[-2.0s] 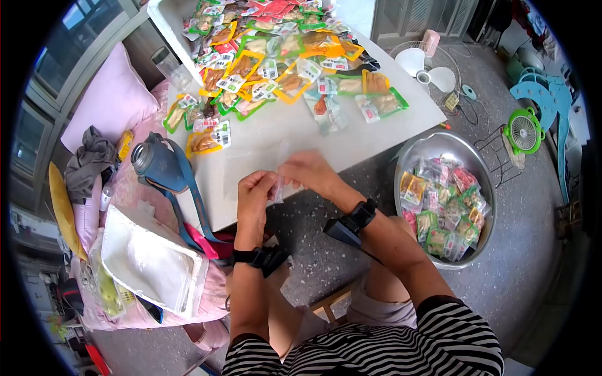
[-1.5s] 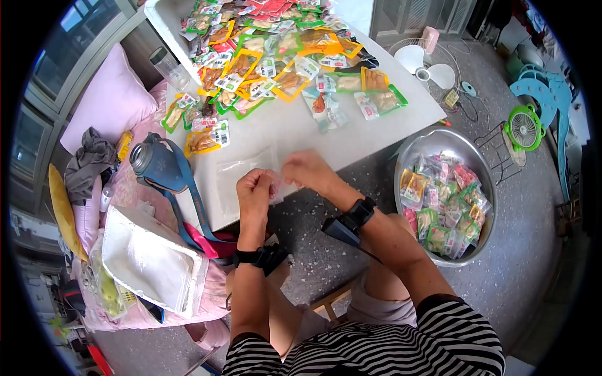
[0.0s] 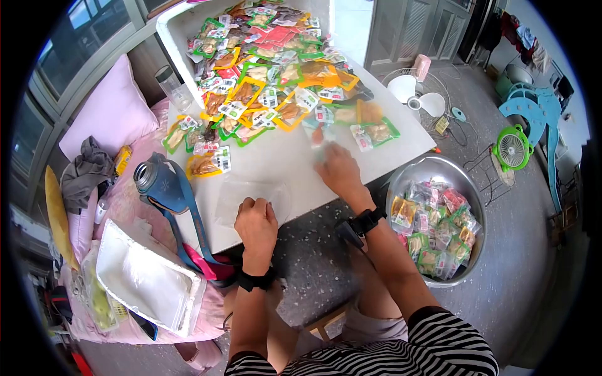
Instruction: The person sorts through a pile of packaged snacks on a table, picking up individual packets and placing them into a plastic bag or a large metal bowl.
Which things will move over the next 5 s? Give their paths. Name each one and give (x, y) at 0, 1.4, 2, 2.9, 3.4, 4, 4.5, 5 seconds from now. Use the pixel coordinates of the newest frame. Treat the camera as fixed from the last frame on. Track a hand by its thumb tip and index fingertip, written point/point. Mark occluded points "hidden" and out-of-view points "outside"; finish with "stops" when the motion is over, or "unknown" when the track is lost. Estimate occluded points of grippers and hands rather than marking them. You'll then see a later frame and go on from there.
light blue snack packet: (319, 130) (290, 174) (294, 177) (278, 193) (280, 194) (258, 196) (244, 186) (238, 190)
clear plastic bag: (252, 200) (236, 189) (234, 191) (223, 195) (232, 196) (243, 195) (241, 186) (237, 192)
left hand: (267, 206)/(264, 209) (251, 201)/(249, 205) (249, 201)/(247, 205) (257, 202)/(254, 187) (254, 204)/(251, 184) (263, 206)/(263, 188) (266, 210)/(263, 192) (268, 213)/(268, 204)
right hand: (317, 164)/(324, 149) (305, 177)/(320, 149) (313, 172)/(311, 168) (293, 188)/(286, 184) (293, 188)/(285, 183) (286, 197)/(285, 203) (274, 193)/(271, 199) (277, 187)/(277, 196)

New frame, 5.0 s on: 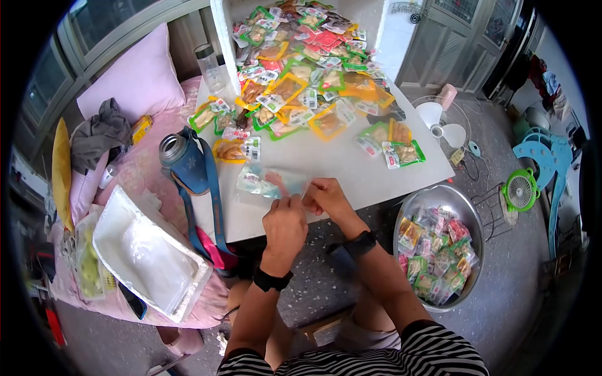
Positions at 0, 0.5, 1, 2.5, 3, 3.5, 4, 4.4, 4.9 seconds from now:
green-edged snack packet: (373, 137) (373, 137) (340, 161) (333, 174) stops
orange snack packet: (359, 85) (359, 85) (359, 85) (359, 85) (372, 97) (366, 124) (369, 139) (375, 149) (376, 146)
left hand: (297, 211)/(298, 203) (300, 207)/(297, 207) (300, 205)/(297, 204) (293, 203)/(289, 201) (290, 202)/(289, 199) (296, 205)/(292, 207) (292, 203)/(291, 202) (291, 204)/(289, 202) (271, 198)/(271, 200)
right hand: (308, 187)/(305, 196) (350, 160)/(364, 144) (321, 190)/(330, 174) (332, 98)/(336, 75) (343, 105)/(340, 100) (354, 149)/(347, 135) (359, 170)/(350, 153) (358, 180)/(350, 160) (352, 158)/(357, 155)

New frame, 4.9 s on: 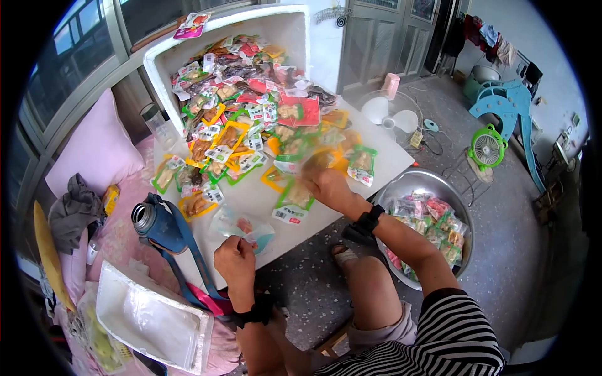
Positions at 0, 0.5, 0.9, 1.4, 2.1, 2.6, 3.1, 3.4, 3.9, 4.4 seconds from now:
light blue snack packet: (243, 228) (237, 230) (234, 230) (238, 233) (240, 225) (245, 225) (245, 228) (245, 227) (245, 229) (245, 244)
clear plastic bag: (241, 228) (234, 230) (231, 231) (236, 234) (239, 224) (246, 225) (245, 229) (245, 228) (246, 229) (246, 247)
green-edged pale snack packet: hidden hidden hidden hidden (297, 153) (290, 171) (293, 188) (290, 197) (269, 215) (275, 205)
left hand: (242, 241)/(242, 243) (247, 242)/(246, 245) (245, 242)/(245, 244) (248, 242)/(248, 233) (251, 240)/(250, 241) (253, 239)/(252, 240) (262, 252)/(256, 254) (266, 252)/(258, 254) (259, 254)/(254, 257) (227, 260)/(219, 260)
right hand: (305, 182)/(309, 178) (311, 187)/(301, 181) (298, 200)/(296, 191) (417, 280)/(390, 260) (302, 162)/(299, 146) (318, 163)/(310, 169) (309, 174)/(307, 180) (299, 190)/(300, 193) (279, 206)/(284, 210) (287, 198)/(285, 201)

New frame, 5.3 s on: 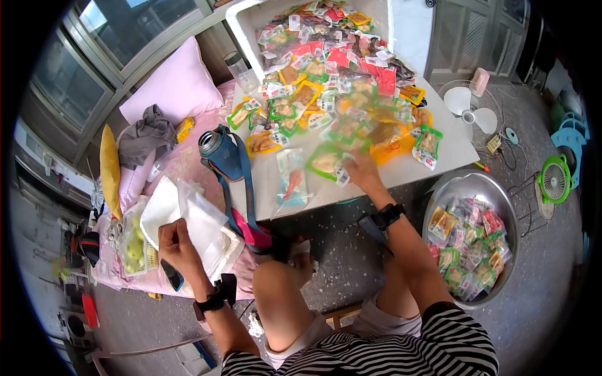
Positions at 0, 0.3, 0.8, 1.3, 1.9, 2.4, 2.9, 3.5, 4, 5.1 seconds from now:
clear plastic bag: (199, 214) (284, 167) (290, 171) (298, 174) (283, 165) (289, 161) (288, 167) (286, 170) (285, 168) (292, 169)
orange snack packet: (390, 142) (390, 142) (390, 142) (390, 142) (390, 142) (390, 142) (390, 142) (390, 142) (391, 142) (421, 135)
left hand: (182, 222)/(183, 226) (264, 168)/(263, 170) (274, 173)/(272, 174) (306, 181)/(296, 156) (267, 173)/(273, 172) (309, 187)/(300, 174) (307, 187)/(308, 191) (294, 185)/(293, 177) (296, 185)/(292, 186) (302, 185)/(294, 188)
right hand: (345, 162)/(349, 161) (349, 155)/(357, 149) (310, 178)/(311, 186) (330, 153)/(327, 162) (329, 157)/(326, 164) (318, 165)/(322, 174) (310, 172)/(317, 180) (314, 181)/(320, 186) (397, 147)/(400, 163) (389, 140)/(393, 145)

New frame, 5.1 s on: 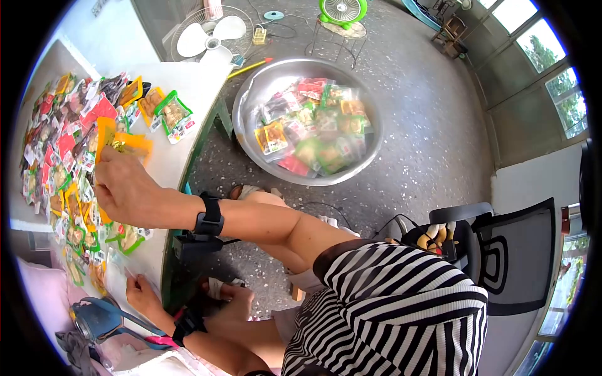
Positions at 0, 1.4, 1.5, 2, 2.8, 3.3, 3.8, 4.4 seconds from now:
clear plastic bag: (120, 274) (120, 278) (119, 276) (122, 282) (114, 289) (121, 290) (127, 295) (130, 296)
green-edged pale snack packet: (126, 235) (126, 235) (126, 235) (126, 235) (129, 242) (140, 236) (140, 258) (134, 278)
orange snack packet: (122, 144) (369, 132) (369, 127) (363, 130) stops
left hand: (137, 275)/(139, 282) (139, 274)/(127, 266) (139, 274)/(127, 266) (138, 276)/(126, 268) (128, 288)/(127, 290) (133, 286)/(131, 289) (137, 280)/(132, 281) (134, 281)/(123, 274)
right hand: (105, 192)/(110, 191) (403, 127)/(408, 132) (392, 130)/(395, 135) (232, 162)/(231, 160) (140, 231)/(136, 213) (138, 208)/(143, 204) (142, 240)/(135, 232) (136, 262)/(131, 259)

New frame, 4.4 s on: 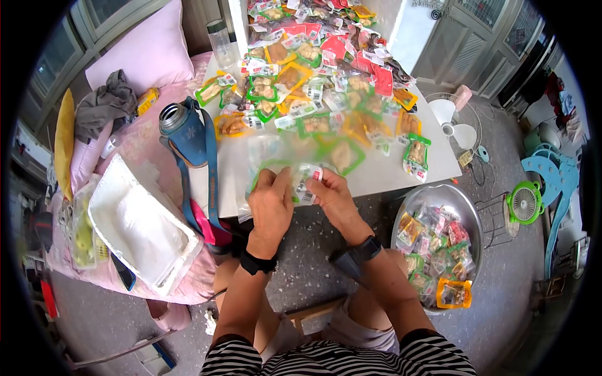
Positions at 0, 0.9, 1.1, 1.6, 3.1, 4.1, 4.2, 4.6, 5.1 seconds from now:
clear plastic bag: (263, 183) (269, 158) (271, 158) (272, 157) (252, 163) (259, 163) stops
green-edged snack packet: (340, 155) (334, 159) (335, 158) (350, 166) (252, 156) (261, 154) (264, 155) (270, 154) (262, 156)
green-edged pale snack packet: (287, 183) (263, 152) (264, 153) (266, 152) (241, 168) (247, 166) stops
green-edged snack packet: (303, 148) (303, 148) (303, 148) (303, 148) (303, 148) (356, 171) (353, 170) (352, 167) (347, 169)
left hand: (285, 185)/(288, 171) (270, 182)/(272, 175) (272, 182)/(273, 177) (276, 181)/(277, 178) (276, 185)/(278, 173) (272, 182)/(272, 179) (272, 182)/(273, 179) (275, 182)/(275, 178) (277, 183)/(277, 180)
right hand: (307, 182)/(303, 173) (325, 170)/(334, 165) (321, 182)/(333, 164) (354, 183)/(370, 169) (272, 196)/(269, 200) (379, 162)/(375, 151) (374, 158)/(366, 144) (347, 176)/(365, 165) (348, 185)/(366, 169)

